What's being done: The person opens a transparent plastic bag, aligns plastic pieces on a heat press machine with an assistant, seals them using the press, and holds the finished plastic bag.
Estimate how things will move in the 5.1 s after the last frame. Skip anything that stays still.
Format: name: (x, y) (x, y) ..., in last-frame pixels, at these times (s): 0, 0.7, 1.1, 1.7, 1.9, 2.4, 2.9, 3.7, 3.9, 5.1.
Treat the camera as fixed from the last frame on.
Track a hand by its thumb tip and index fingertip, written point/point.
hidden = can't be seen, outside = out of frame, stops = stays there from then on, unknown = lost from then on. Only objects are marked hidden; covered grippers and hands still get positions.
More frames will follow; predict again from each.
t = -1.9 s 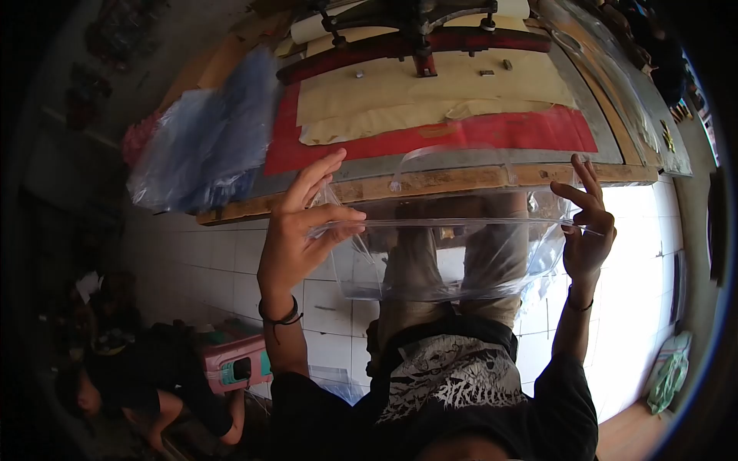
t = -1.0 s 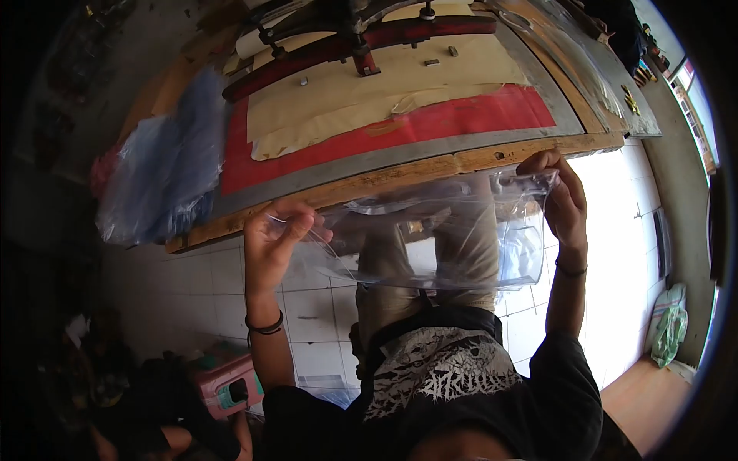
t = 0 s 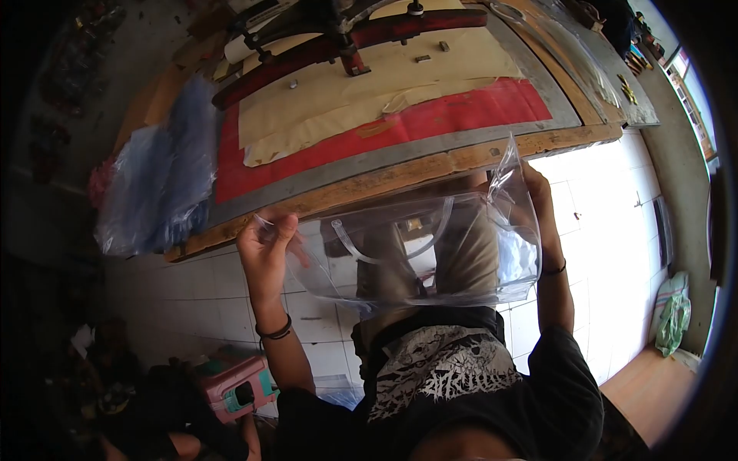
transparent plastic bag with handles: (409, 244) (402, 244) (402, 236) (398, 237) (405, 230) (402, 229) (405, 233) (408, 234) (404, 225) (398, 232)
left hand: (290, 217)/(292, 219) (291, 223)/(291, 225) (300, 230)/(290, 218) (297, 216)/(294, 214) (301, 211)/(303, 211) (304, 201)/(296, 205) (310, 212)/(309, 206) (298, 198)/(314, 195) (300, 195)/(309, 191) (340, 171)/(329, 160)
right hand: (489, 203)/(495, 182) (503, 211)/(498, 174) (498, 199)/(488, 176) (499, 230)/(486, 178) (504, 182)/(493, 185) (492, 174)/(484, 165) (472, 189)/(469, 180) (481, 175)/(477, 185) (480, 193)/(477, 185) (443, 245)/(439, 233)

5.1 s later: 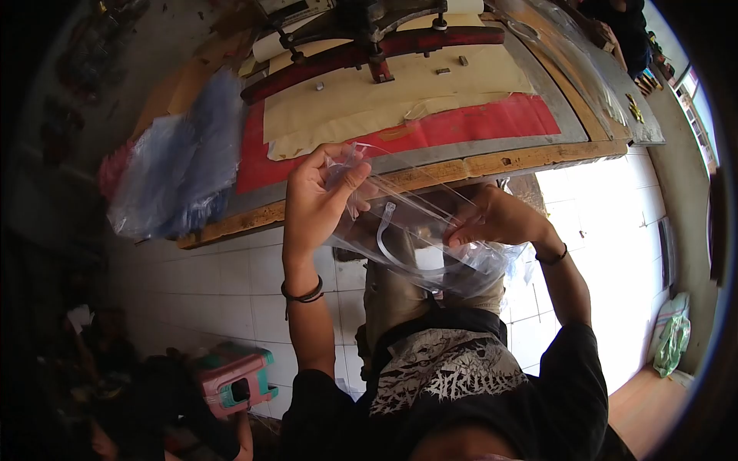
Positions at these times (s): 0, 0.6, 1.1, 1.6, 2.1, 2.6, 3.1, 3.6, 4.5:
transparent plastic bag with handles: (415, 228) (589, 117) (506, 170) (512, 178) (517, 184) (539, 181) (608, 115) (549, 110) (547, 112)
left hand: (367, 166)/(357, 156) (478, 289)/(471, 249) (452, 233)/(462, 235) (449, 229)/(459, 220) (467, 239)/(466, 231) (492, 199)/(498, 181) (528, 130)/(545, 85) (509, 124)/(512, 80) (508, 123)/(506, 70)
right hand: (456, 245)/(452, 234) (596, 202)/(590, 192) (562, 244)/(540, 219) (569, 254)/(565, 234) (551, 264)/(552, 249) (577, 258)/(568, 233) (594, 227)/(607, 208) (581, 193)/(598, 183) (605, 193)/(608, 182)

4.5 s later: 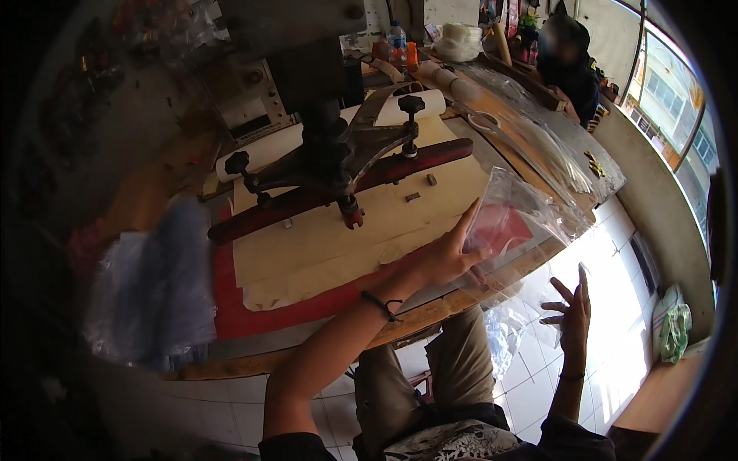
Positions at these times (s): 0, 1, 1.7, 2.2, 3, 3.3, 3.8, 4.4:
transparent plastic bag with handles: (521, 230) (523, 231) (520, 233) (522, 217) (496, 192) (494, 191) (460, 197) (441, 202)
left hand: (483, 250)/(479, 194) (476, 241)/(481, 191) (481, 237)/(466, 186) (486, 241)/(461, 197) (468, 234)/(478, 228) (470, 244)/(475, 243) (467, 242)/(467, 238) (472, 253)/(465, 252)
right hand: (580, 283)/(581, 266) (551, 306)/(546, 287) (587, 300)/(568, 265) (537, 238)/(540, 218) (500, 200)/(498, 181) (498, 200)/(494, 183) (469, 205)/(469, 188) (441, 204)/(437, 185)

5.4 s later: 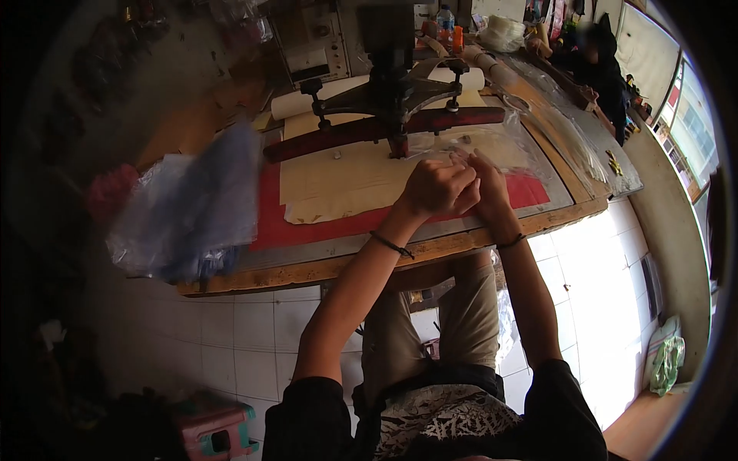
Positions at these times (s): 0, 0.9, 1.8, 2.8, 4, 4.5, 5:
transparent plastic bag with handles: (470, 150) (470, 157) (457, 162) (421, 162) (411, 164) stops
left hand: (474, 181)/(465, 183) (393, 157)/(405, 162) (390, 162)/(392, 164) (374, 160)/(361, 143) (360, 166)/(346, 148) (361, 156)/(352, 147) (374, 156)/(356, 146)
right hand: (472, 155)/(460, 150) (466, 162)/(461, 153) (531, 158)/(516, 154) (477, 143)/(468, 136) (465, 141)/(468, 132) (461, 137)/(467, 134) (454, 133)/(464, 128)

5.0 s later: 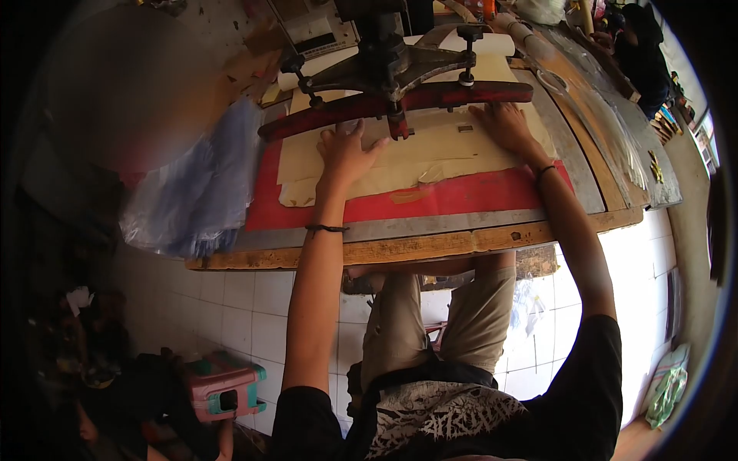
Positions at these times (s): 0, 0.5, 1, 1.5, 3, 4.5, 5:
transparent plastic bag with handles: (417, 138) (417, 140) (420, 136) (410, 125) (446, 122) stops
left hand: (376, 134)/(359, 122) (367, 130)/(353, 121) (355, 138)/(337, 122) (257, 86)/(266, 95) (357, 67)/(348, 75) (358, 60)/(355, 57) (361, 59)/(359, 53)
right hand: (473, 109)/(486, 104) (470, 112)/(484, 101) (494, 130)/(499, 110) (527, 83)/(524, 83) (451, 64)/(449, 61) (451, 71)/(442, 70) (453, 74)/(451, 75)

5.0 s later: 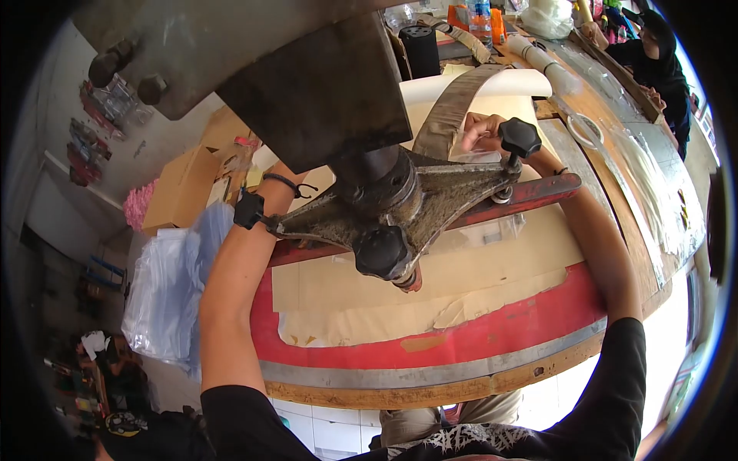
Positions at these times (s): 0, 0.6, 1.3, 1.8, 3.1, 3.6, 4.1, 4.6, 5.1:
transparent plastic bag with handles: (467, 230) (465, 217) (454, 226) (424, 168) (416, 193) (401, 186) stops
small yellow scrap: hidden hidden (319, 276) (319, 276) (319, 276) (315, 300) (270, 400) hidden hidden
left hand: (351, 140)/(349, 127) (361, 129)/(360, 114) (348, 149)/(356, 129) (340, 102)/(349, 84) (290, 318)/(283, 299) (320, 302)/(317, 293) (265, 406)/(261, 392) (262, 456)/(253, 445) (361, 412)/(364, 409)
right hand: (473, 145)/(470, 147) (470, 163)/(455, 144) (464, 138)/(454, 110) (468, 115)/(476, 88) (515, 170)/(509, 155) (525, 175)/(518, 159) (525, 173)/(516, 156) (525, 173)/(519, 161) (524, 181)/(515, 161)

